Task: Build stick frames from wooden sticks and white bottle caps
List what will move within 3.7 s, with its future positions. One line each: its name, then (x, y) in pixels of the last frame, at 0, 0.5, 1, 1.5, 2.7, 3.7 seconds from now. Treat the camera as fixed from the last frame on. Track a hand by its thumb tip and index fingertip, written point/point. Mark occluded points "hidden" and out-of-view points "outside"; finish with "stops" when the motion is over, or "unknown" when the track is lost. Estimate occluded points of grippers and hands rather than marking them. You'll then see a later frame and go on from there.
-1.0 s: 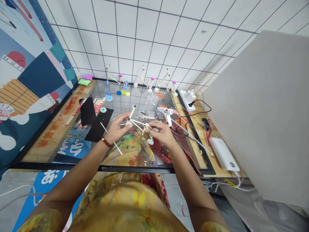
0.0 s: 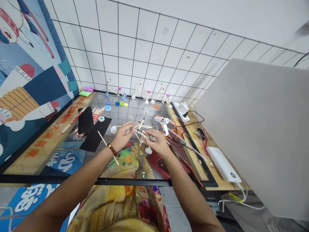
wooden stick tricycle frame with white bottle cap wheels: (142, 133) (141, 131) (139, 132) (138, 132) (128, 126) (144, 144)
left hand: (136, 129)/(139, 127) (134, 125)/(133, 123) (133, 125)/(132, 123) (133, 128)/(128, 119) (138, 134)/(138, 140) (129, 147)/(135, 145)
right hand: (144, 138)/(142, 134) (149, 136)/(146, 130) (146, 137)/(143, 133) (146, 136)/(142, 133) (134, 145)/(133, 136) (149, 131)/(147, 134)

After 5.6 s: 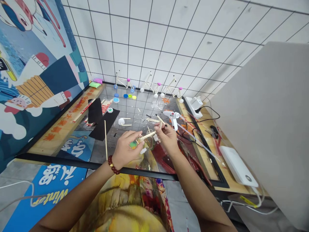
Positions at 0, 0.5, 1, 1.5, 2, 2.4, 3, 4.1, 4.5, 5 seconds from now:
wooden stick tricycle frame with white bottle cap wheels: (150, 135) (152, 134) (153, 132) (153, 133) (149, 130) stops
left hand: (141, 141)/(144, 133) (143, 140)/(146, 131) (143, 139)/(148, 129) (148, 142)/(147, 132) (144, 136)/(145, 129) (140, 134)/(142, 125) (141, 131)/(144, 124) (136, 129)/(138, 122) (138, 131)/(135, 123) (139, 132)/(138, 125)
right hand: (155, 127)/(155, 128) (161, 123)/(160, 128) (160, 122)/(160, 128) (160, 122)/(160, 128) (154, 128)/(157, 125) stops

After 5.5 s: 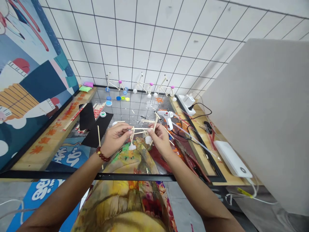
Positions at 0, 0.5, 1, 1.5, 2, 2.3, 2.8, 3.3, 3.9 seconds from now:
right hand: (148, 129)/(150, 128) (147, 130)/(149, 128) (147, 129)/(149, 128) (147, 128)/(149, 127) (147, 128)/(148, 128) (146, 128)/(149, 128) (144, 130)/(146, 126) (143, 135)/(145, 128) (147, 138)/(145, 124)

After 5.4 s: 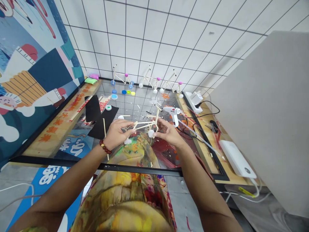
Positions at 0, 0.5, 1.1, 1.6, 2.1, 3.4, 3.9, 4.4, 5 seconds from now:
wooden stick tricycle frame with white bottle cap wheels: (145, 126) (146, 127) (143, 126) (137, 128) (132, 125) (138, 120) stops
left hand: (135, 129)/(136, 126) (135, 130)/(136, 126) (139, 134)/(136, 132) (143, 115)/(145, 113) (134, 108)/(135, 106) (131, 113)/(129, 111) stops
right hand: (152, 135)/(152, 119) (154, 145)/(152, 119) (150, 132)/(148, 122) (143, 130)/(144, 119) (133, 138)/(134, 142) (149, 125)/(147, 119) stops

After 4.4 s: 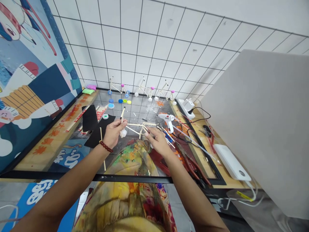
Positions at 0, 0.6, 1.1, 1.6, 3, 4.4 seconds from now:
wooden stick tricycle frame with white bottle cap wheels: (135, 128) (136, 128) (136, 128) (136, 129) (140, 129) (144, 128)
left hand: (128, 123)/(126, 121) (129, 123)/(126, 121) (129, 124)/(127, 122) (129, 124)/(127, 121) (140, 137)/(139, 137) (141, 126)/(139, 124)
right hand: (145, 133)/(143, 128) (146, 132)/(145, 126) (146, 133)/(145, 127) (146, 134)/(145, 127) (142, 138)/(142, 128) (155, 131)/(155, 124)

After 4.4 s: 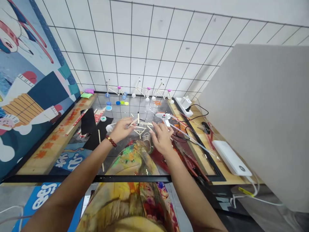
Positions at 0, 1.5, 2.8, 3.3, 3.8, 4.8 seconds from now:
left hand: (137, 127)/(136, 125) (132, 126)/(130, 127) (132, 126)/(130, 127) (130, 122)/(128, 124) (130, 122)/(128, 123) (133, 127)/(130, 128)
right hand: (152, 130)/(151, 123) (146, 135)/(145, 128) (143, 139)/(142, 128) (156, 128)/(148, 127) (148, 132)/(144, 125) (148, 133)/(144, 125)

